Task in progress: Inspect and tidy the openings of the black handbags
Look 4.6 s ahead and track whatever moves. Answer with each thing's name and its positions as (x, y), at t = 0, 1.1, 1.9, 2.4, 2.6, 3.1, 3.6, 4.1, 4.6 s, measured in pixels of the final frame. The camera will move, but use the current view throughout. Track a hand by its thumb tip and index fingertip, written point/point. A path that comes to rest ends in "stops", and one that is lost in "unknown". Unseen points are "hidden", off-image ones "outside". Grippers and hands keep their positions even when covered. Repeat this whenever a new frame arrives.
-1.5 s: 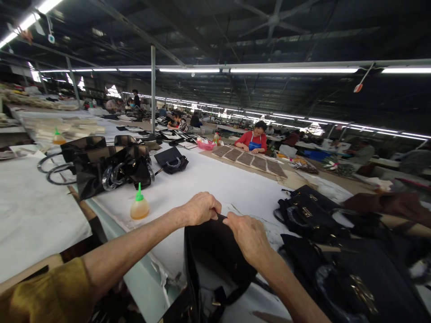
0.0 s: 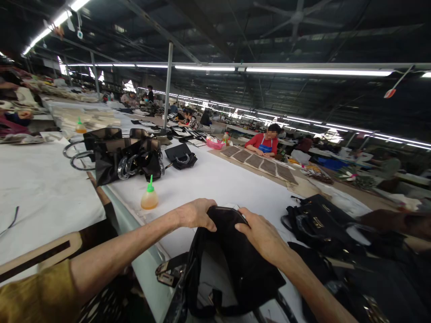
black handbag with wrapped handles: (229, 260) (230, 263) (246, 252) (234, 248) (232, 247) stops
left hand: (215, 230)/(219, 214) (221, 213)/(222, 207) (209, 229)/(218, 219) (207, 228)/(214, 220) (207, 215)/(212, 214) (209, 214)/(211, 215) (212, 214)/(213, 218) stops
right hand: (241, 225)/(237, 216) (227, 213)/(230, 219) (267, 230)/(273, 240) (253, 238)/(247, 220) (252, 236)/(243, 212) (250, 230)/(242, 216) (232, 214)/(229, 218) (226, 208)/(229, 218) (225, 207)/(227, 216)

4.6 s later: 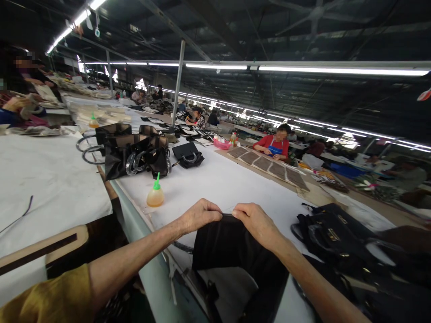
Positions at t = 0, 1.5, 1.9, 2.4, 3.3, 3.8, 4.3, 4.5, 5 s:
black handbag with wrapped handles: (240, 257) (244, 263) (243, 265) (247, 265) (252, 268) (245, 267) stops
left hand: (222, 218)/(224, 224) (226, 228)/(229, 227) (239, 226)/(237, 229) (245, 228)/(239, 234) (245, 230)/(240, 237) (245, 229)/(235, 233) (244, 227)/(237, 233) (244, 228)/(238, 235) (245, 229)/(241, 238)
right hand: (235, 212)/(237, 223) (260, 236)/(267, 244) (260, 237)/(269, 245) (258, 234)/(257, 235) (257, 229)/(254, 234) (262, 223)/(259, 230) (255, 233)/(259, 237) (254, 229)/(264, 241) (252, 229)/(253, 236)

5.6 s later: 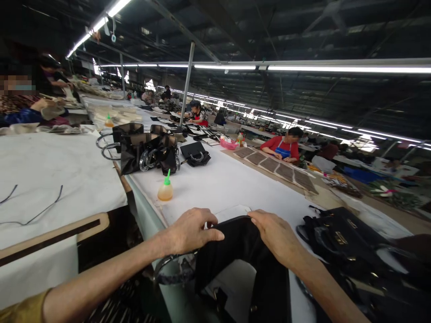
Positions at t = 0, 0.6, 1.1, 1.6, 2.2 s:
black handbag with wrapped handles: (246, 257) (253, 266) (258, 264) (264, 277) (265, 286)
left hand: (223, 234)/(217, 233) (222, 231)/(218, 243) (224, 233)/(215, 248) (228, 235)/(220, 251) (229, 248)/(227, 263)
right hand: (255, 220)/(247, 223) (227, 231)/(236, 245) (270, 219)/(275, 234) (273, 226)/(279, 242) (290, 281)/(290, 292)

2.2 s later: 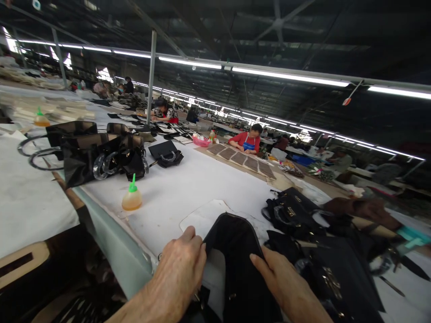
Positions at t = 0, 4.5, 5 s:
black handbag with wrapped handles: (327, 274) (328, 281) (323, 241)
right hand: (254, 258)/(255, 267) (325, 258)/(328, 263) (372, 243)/(388, 259)

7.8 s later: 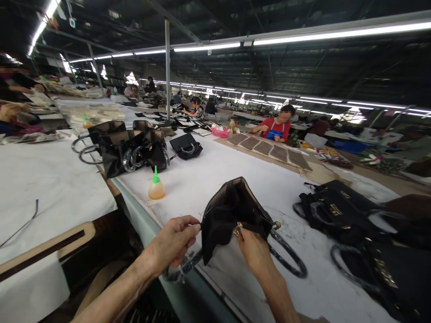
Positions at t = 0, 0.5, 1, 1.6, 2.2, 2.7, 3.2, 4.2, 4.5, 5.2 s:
black handbag with wrapped handles: (234, 218) (234, 224) (228, 223) (229, 223) (219, 227) (221, 222) (225, 223) (218, 247) (231, 249) (241, 250)
left hand: (204, 224)/(203, 230) (204, 231)/(201, 235) (202, 224)/(196, 229) (196, 230)/(190, 231) (193, 229)/(196, 234) (196, 229)/(197, 233) (202, 229)/(204, 235) (166, 265)/(180, 235) (198, 252)/(219, 222) (203, 262)/(234, 232)
right hand: (236, 231)/(231, 228) (229, 208)/(237, 193) unknown

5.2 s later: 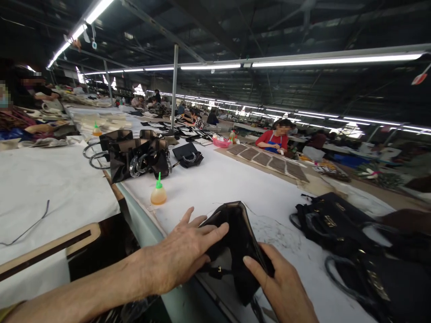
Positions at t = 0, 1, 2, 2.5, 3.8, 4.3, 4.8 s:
black handbag with wrapped handles: (234, 247) (226, 246) (229, 250) (232, 251) (246, 250) stops
left hand: (201, 255)/(228, 229) (212, 222)/(221, 229) (230, 219)/(232, 218) (227, 214)/(242, 209) (237, 212)/(245, 214) (234, 212)/(235, 211) (234, 217)/(234, 218)
right hand: (250, 254)/(250, 249) (251, 247)/(251, 245) (253, 251)/(252, 246) (267, 257)/(262, 256) (285, 251)/(278, 249) (281, 244)/(278, 250) (286, 252)/(283, 246)

